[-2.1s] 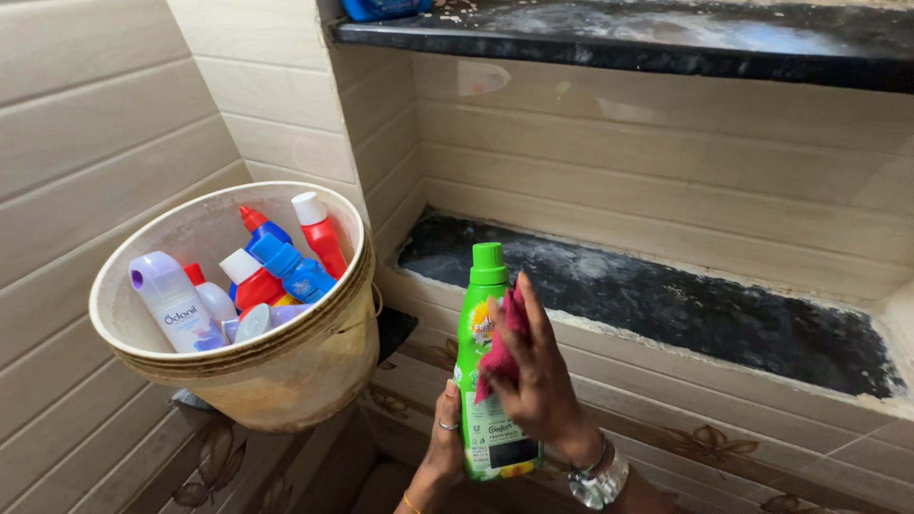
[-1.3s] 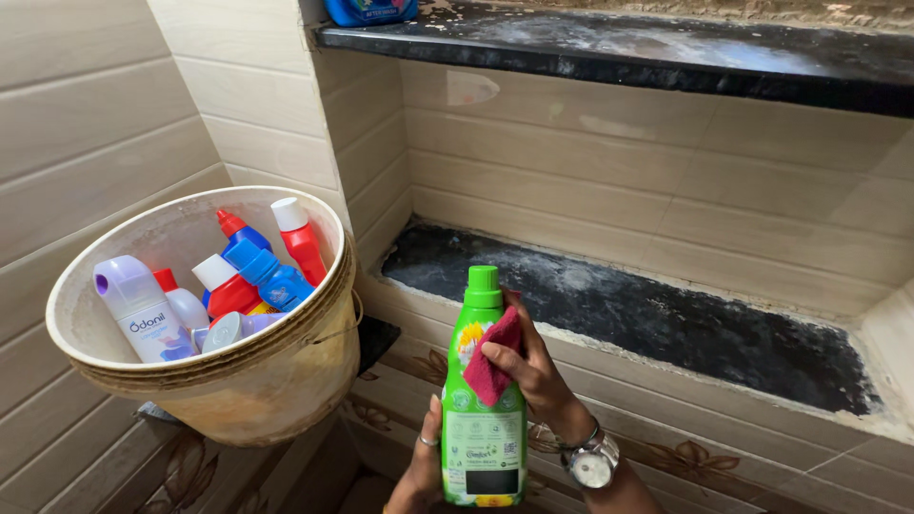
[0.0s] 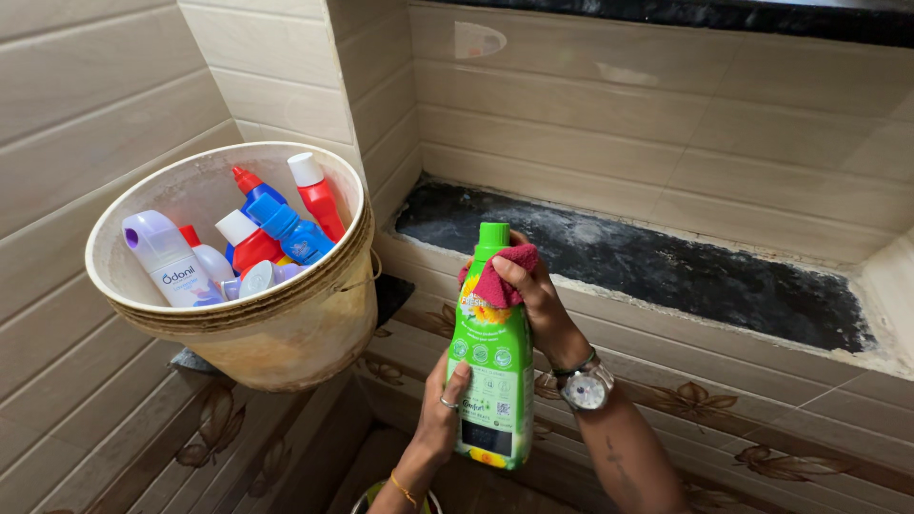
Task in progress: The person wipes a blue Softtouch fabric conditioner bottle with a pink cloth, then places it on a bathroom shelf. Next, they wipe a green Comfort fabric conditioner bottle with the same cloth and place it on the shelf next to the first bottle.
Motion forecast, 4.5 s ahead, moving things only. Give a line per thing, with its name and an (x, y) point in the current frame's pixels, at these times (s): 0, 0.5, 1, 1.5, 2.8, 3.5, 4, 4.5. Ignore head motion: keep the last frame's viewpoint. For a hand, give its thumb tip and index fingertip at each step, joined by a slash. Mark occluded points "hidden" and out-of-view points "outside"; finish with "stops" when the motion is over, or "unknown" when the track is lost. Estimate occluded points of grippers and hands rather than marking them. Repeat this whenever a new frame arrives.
green Comfort fabric conditioner bottle: (493, 354) (457, 292) (496, 335) (494, 338) (485, 293) (455, 309) (470, 308) (461, 306)
pink cloth: (504, 276) (479, 381) (505, 318) (495, 273) (496, 295) (516, 360) (501, 388) (501, 408)
left hand: (465, 363)/(482, 346) (435, 324)/(438, 294) (485, 361)/(467, 326) (479, 365)/(463, 329) (467, 317)/(463, 285) (461, 346)/(427, 306) (477, 348)/(437, 308) (445, 347)/(446, 304)
right hand: (501, 265)/(488, 237) (467, 369)/(508, 298) (487, 307)/(506, 246) (492, 258)/(484, 235) (487, 289)/(508, 235) (528, 352)/(507, 331) (524, 375)/(489, 346) (530, 368)/(484, 362)

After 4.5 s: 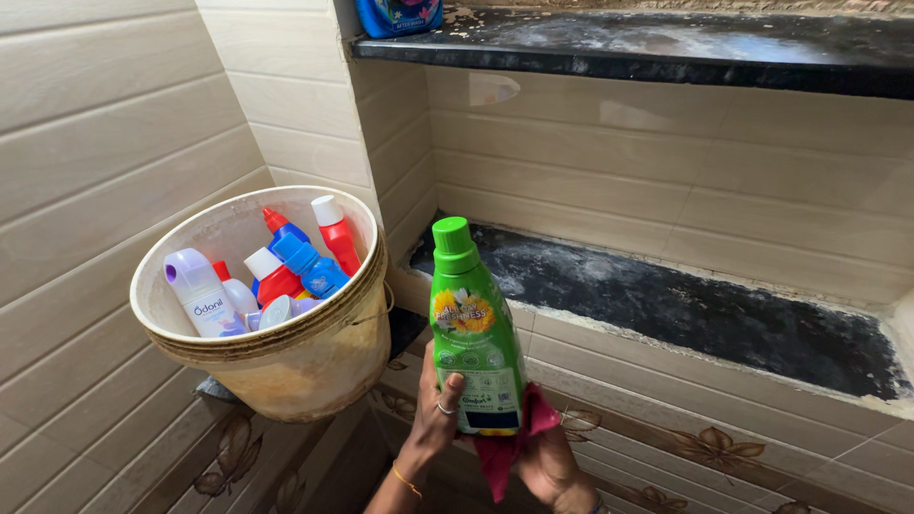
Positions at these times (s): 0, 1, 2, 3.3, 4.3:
green Comfort fabric conditioner bottle: (473, 337) (478, 335) (494, 381) (509, 392) (466, 311)
pink cloth: (514, 440) (487, 430) (506, 359) (519, 311) (499, 349)
left hand: (457, 377)/(460, 334) (449, 381)/(475, 345) (445, 392)/(497, 371) (456, 385)/(527, 387) (460, 345)/(462, 327)
right hand: (543, 400)/(498, 392) (474, 414)/(521, 346) (489, 350)/(490, 313) (513, 295)/(499, 272) (490, 334)/(495, 282)

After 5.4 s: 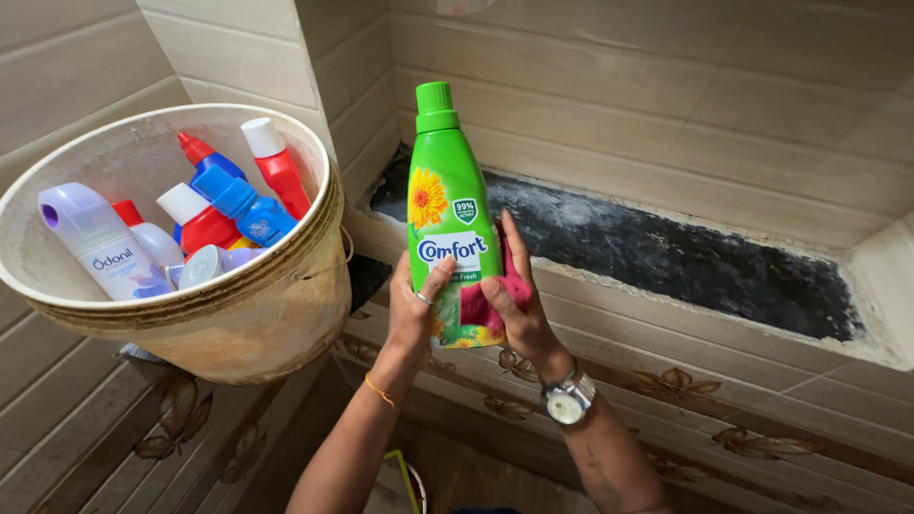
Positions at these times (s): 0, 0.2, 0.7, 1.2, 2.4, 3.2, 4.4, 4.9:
green Comfort fabric conditioner bottle: (453, 226) (453, 221) (473, 246) (476, 259) (463, 270) stops
pink cloth: (494, 297) (501, 313) (505, 354) (529, 351) (512, 399) (508, 385) (503, 389) (526, 372)
left hand: (449, 260)/(448, 244) (444, 246)/(455, 234) (435, 246)/(485, 241) (438, 256)/(498, 255) (426, 282)/(487, 270) (423, 271)/(480, 262) (422, 277)/(467, 255) (420, 273)/(491, 270)
right hand: (487, 281)/(507, 215) (495, 300)/(528, 235) (454, 369)/(540, 304) (506, 347)/(527, 304) (474, 401)/(521, 347) (463, 395)/(542, 320) (443, 397)/(527, 326) (518, 371)/(521, 323)

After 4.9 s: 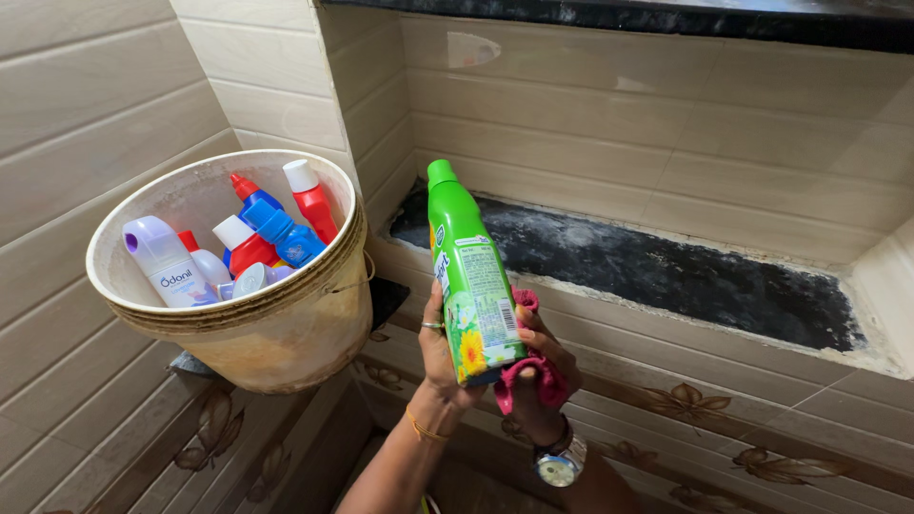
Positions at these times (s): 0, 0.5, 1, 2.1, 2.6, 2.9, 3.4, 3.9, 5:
green Comfort fabric conditioner bottle: (470, 278) (461, 279) (479, 313) (503, 388) (494, 359) (487, 345) (503, 364) (508, 380) (459, 297)
pink cloth: (531, 374) (513, 392) (497, 365) (471, 342) (529, 341) (507, 331) (527, 302) (550, 330) (484, 385)
left hand: (433, 283)/(497, 280) (429, 305)/(482, 289) (455, 345)/(459, 308) (461, 368)/(517, 364) (461, 359)/(487, 356) (481, 366)/(462, 336) (483, 380)/(477, 358) (465, 367)/(518, 374) (444, 334)/(438, 315)
right hand: (523, 372)/(526, 330) (499, 400)/(530, 314) (482, 348)/(501, 296) (564, 334)/(465, 280) (520, 338)/(472, 269) (490, 323)/(489, 274) (520, 286)/(502, 269) (562, 316)/(486, 284) (468, 377)/(486, 325)

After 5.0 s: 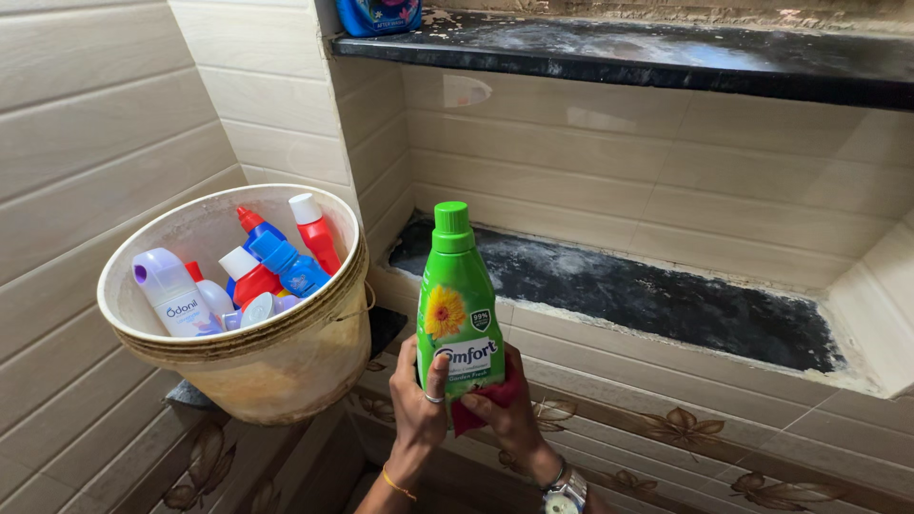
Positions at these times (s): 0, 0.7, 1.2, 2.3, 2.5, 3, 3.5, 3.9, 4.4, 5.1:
green Comfort fabric conditioner bottle: (458, 317) (488, 297) (461, 323) (465, 324) (468, 321) (472, 325) (483, 331) (469, 325) (485, 376) (480, 386)
pink cloth: (483, 404) (520, 393) (498, 440) (509, 428) (510, 423) (497, 433) (485, 443) (483, 424) (482, 362) (523, 331)
left hand: (444, 353)/(438, 334) (513, 371)/(443, 307) (483, 365)/(469, 325) (413, 338)/(490, 320) (417, 337)/(489, 319) (424, 338)/(491, 325) (433, 349)/(492, 337) (419, 355)/(484, 331) (448, 411)/(489, 374) (432, 406)/(492, 393)
right hand: (467, 397)/(484, 344) (491, 378)/(535, 345) (489, 399)/(509, 382) (490, 453)/(492, 407) (482, 424)/(490, 400) (459, 448)/(467, 425) (453, 453)/(457, 425) (447, 450)/(466, 391) (458, 358)/(500, 274) (501, 320)/(486, 300)

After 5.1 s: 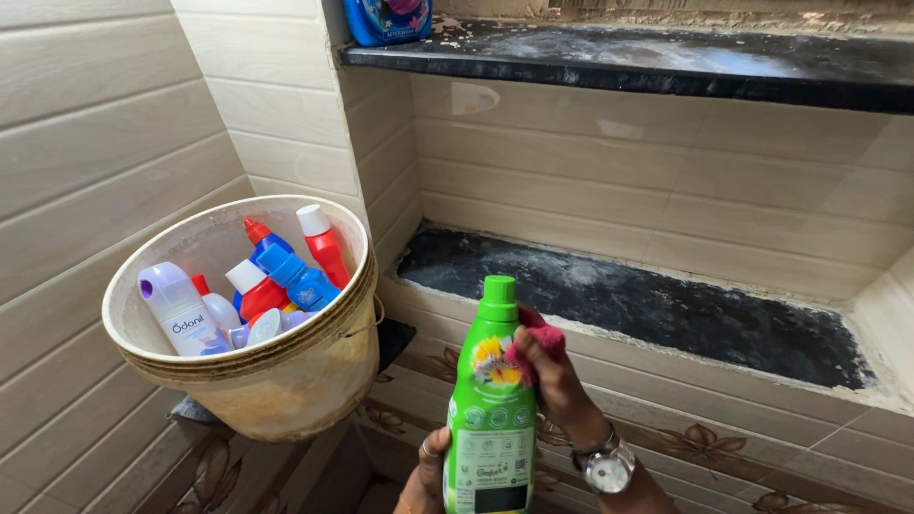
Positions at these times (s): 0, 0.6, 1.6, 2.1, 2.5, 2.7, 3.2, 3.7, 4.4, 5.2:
green Comfort fabric conditioner bottle: (493, 407) (509, 415) (488, 396) (488, 357) (471, 327) (462, 324) (473, 315) (482, 305) (480, 299) (489, 306)
pink cloth: (537, 350) (530, 338) (521, 407) (518, 385) (517, 449) (540, 446) (524, 396) (510, 397) (501, 391) (513, 404)
left hand: (444, 430)/(505, 414) (469, 460)/(501, 403) (437, 411)/(485, 400) (473, 397)/(481, 376) (453, 373)/(466, 359) (432, 364)/(461, 352) (447, 344)/(486, 333) (448, 321)/(496, 314) (449, 307)/(503, 303) (458, 330)/(508, 327)
right hand: (514, 339)/(498, 317) (507, 330)/(502, 305) (494, 399)/(508, 340) (494, 376)/(521, 314) (505, 437)/(532, 388) (530, 437)/(548, 406) (516, 475)/(527, 359) (486, 441)/(496, 405) (507, 402)/(493, 383) (500, 417)/(507, 401)

